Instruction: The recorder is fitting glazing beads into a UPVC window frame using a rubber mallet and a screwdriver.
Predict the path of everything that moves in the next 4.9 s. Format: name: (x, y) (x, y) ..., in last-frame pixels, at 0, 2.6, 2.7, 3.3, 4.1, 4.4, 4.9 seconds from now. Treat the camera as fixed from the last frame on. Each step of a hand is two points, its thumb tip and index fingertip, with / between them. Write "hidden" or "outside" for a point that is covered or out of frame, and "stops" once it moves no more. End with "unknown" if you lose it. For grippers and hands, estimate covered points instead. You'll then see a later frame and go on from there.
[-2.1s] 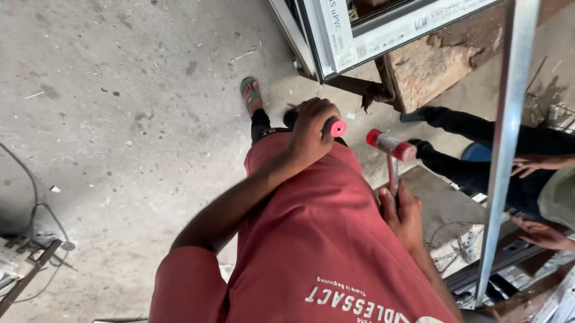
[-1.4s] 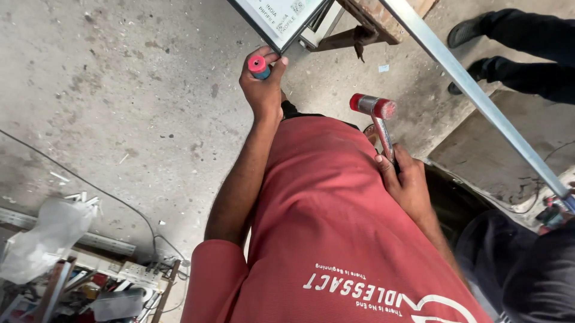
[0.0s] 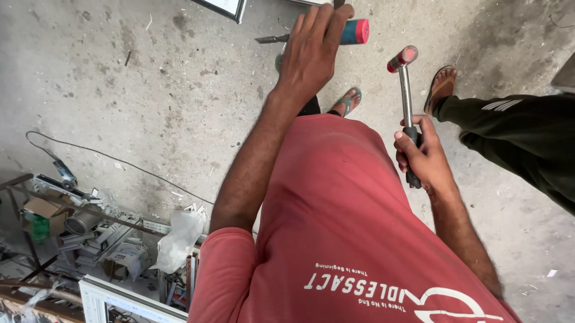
red-headed mallet with steel shaft: (407, 108) (378, 54) (356, 57) (365, 67) (383, 64) (379, 67) (357, 65)
chisel-like screwdriver with blue and pink handle: (316, 35) hidden hidden (274, 7) (271, 11) (275, 10) (276, 22)
right hand: (396, 133)/(403, 127) (340, 80)/(351, 78) (340, 87)/(348, 83) (344, 97)/(352, 94) (349, 83)/(356, 85) (353, 86)/(360, 87) (334, 93)/(342, 90)

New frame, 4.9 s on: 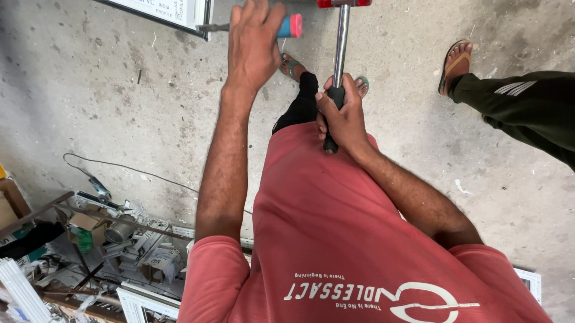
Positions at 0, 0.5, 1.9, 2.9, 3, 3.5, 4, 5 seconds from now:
red-headed mallet with steel shaft: (340, 61) (378, 65) (343, 82) (347, 82) stops
chisel-like screwdriver with blue and pink handle: (253, 27) (197, 67) (257, 26) (252, 32) stops
left hand: (264, 31)/(281, 7) (184, 46)/(168, 34) (265, 33)/(288, 13) (270, 35)/(288, 20) stops
right hand: (320, 93)/(327, 88) (352, 89)/(359, 87) (331, 106)/(334, 101) stops

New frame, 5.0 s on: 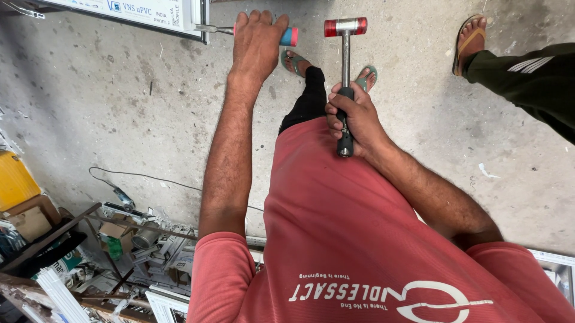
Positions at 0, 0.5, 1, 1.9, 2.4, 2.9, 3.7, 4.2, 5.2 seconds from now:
red-headed mallet with steel shaft: (346, 74) (344, 74) (346, 73) (345, 73) (330, 74) (342, 66) (339, 64) (331, 69) (318, 76)
chisel-like screwdriver with blue and pink handle: (247, 32) (248, 33) (247, 34) (246, 33) (245, 28) (235, 34) (241, 29) (242, 28) (236, 32)
left hand: (266, 35)/(282, 19) (267, 36)/(282, 20) (266, 36)/(281, 20) (266, 36)/(280, 20) (261, 31)/(277, 14) (246, 38)/(264, 15) (262, 30)/(273, 10) (260, 30)/(272, 9) (257, 31)/(268, 13)
right hand: (332, 95)/(334, 91) (331, 96)/(333, 92) (332, 96)/(335, 91) (331, 96)/(334, 92) (322, 101)/(329, 96) (331, 99)/(334, 93) (327, 91)/(331, 87) (323, 93)/(329, 90) (313, 100)/(318, 94)

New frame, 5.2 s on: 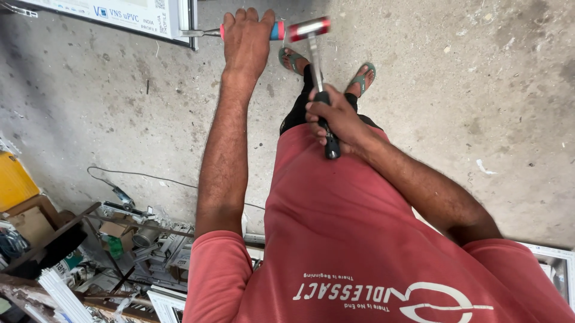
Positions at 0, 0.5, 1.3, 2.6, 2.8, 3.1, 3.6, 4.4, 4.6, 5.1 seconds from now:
red-headed mallet with steel shaft: (317, 77) (307, 81) (406, 64) (300, 32) (276, 15) outside outside outside outside outside
chisel-like screwdriver with blue and pink handle: (234, 32) (211, 35) (398, 95) (300, 68) (276, 58) (238, 31) outside outside outside outside
left hand: (256, 31)/(267, 12) (236, 35)/(245, 12) (186, 53)/(186, 46) (187, 22)/(191, 34) (202, 32)/(205, 35) (208, 35)/(199, 14) (125, 23)/(126, 30) (191, 40)/(193, 39) (201, 65)/(203, 63) outside
right hand: (313, 102)/(317, 96) (317, 119)/(317, 111) (407, 70)/(394, 68) (299, 45)/(294, 43) (272, 32)/(272, 25) (225, 3)/outside outside outside outside outside

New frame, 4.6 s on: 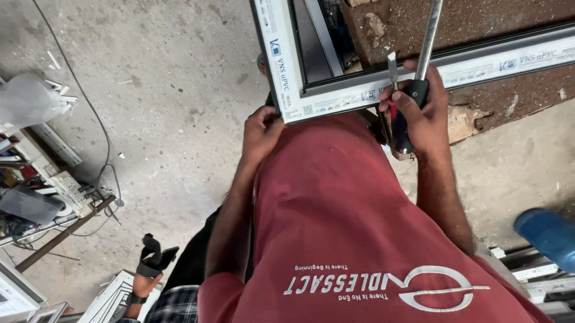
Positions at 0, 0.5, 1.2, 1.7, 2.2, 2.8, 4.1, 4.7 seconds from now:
red-headed mallet with steel shaft: (424, 56) (397, 40) (418, 15) (458, 18) (459, 45) (443, 76) (439, 58) (448, 42)
chisel-like screwdriver with blue and pink handle: (395, 106) (383, 70) (366, 86) (355, 71) (362, 77) (355, 83) (356, 63) (344, 64)
left hand: (283, 118)/(282, 112) (369, 129)/(391, 120) (396, 93)/(410, 68) (370, 75)/(385, 36) (371, 78)/(387, 42) (373, 76)/(379, 52) (371, 65)/(368, 28) (363, 64)/(358, 25)
right hand: (395, 92)/(405, 63) (397, 56)/(382, 42) (403, 57)/(409, 40) (427, 66)/(433, 60) (440, 78)/(444, 69) (439, 101)/(429, 88) (441, 75)/(432, 58) (445, 66)/(439, 46)

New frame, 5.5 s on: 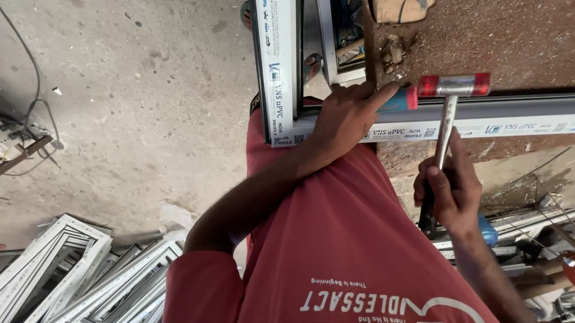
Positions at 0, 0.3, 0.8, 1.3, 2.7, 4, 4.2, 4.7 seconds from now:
red-headed mallet with steel shaft: (444, 139) (442, 146) (457, 133) (491, 123) (435, 124) outside outside outside
chisel-like screwdriver with blue and pink handle: (364, 103) (361, 101) (358, 98) (349, 99) (350, 79) (73, 152) (10, 142) (48, 73)
white uPVC window frame: (350, 117) (350, 117) (350, 117) (350, 117) (350, 117) (329, 112) (321, 114) (345, 93)
left hand: (372, 108)/(393, 82) (370, 105)/(390, 77) (370, 110)/(382, 79) (365, 112)/(374, 83) (358, 92)/(387, 74) (90, 152)/(77, 138) (29, 139)/(14, 125) (74, 80)/(71, 60)
right hand: (445, 163)/(464, 129) (441, 171)/(452, 134) (460, 159)/(483, 124) (455, 158)/(476, 121) (428, 144)/(447, 110) (271, 26)/(282, 5) (270, 25)/(282, 13) (286, 18)/(299, 3)

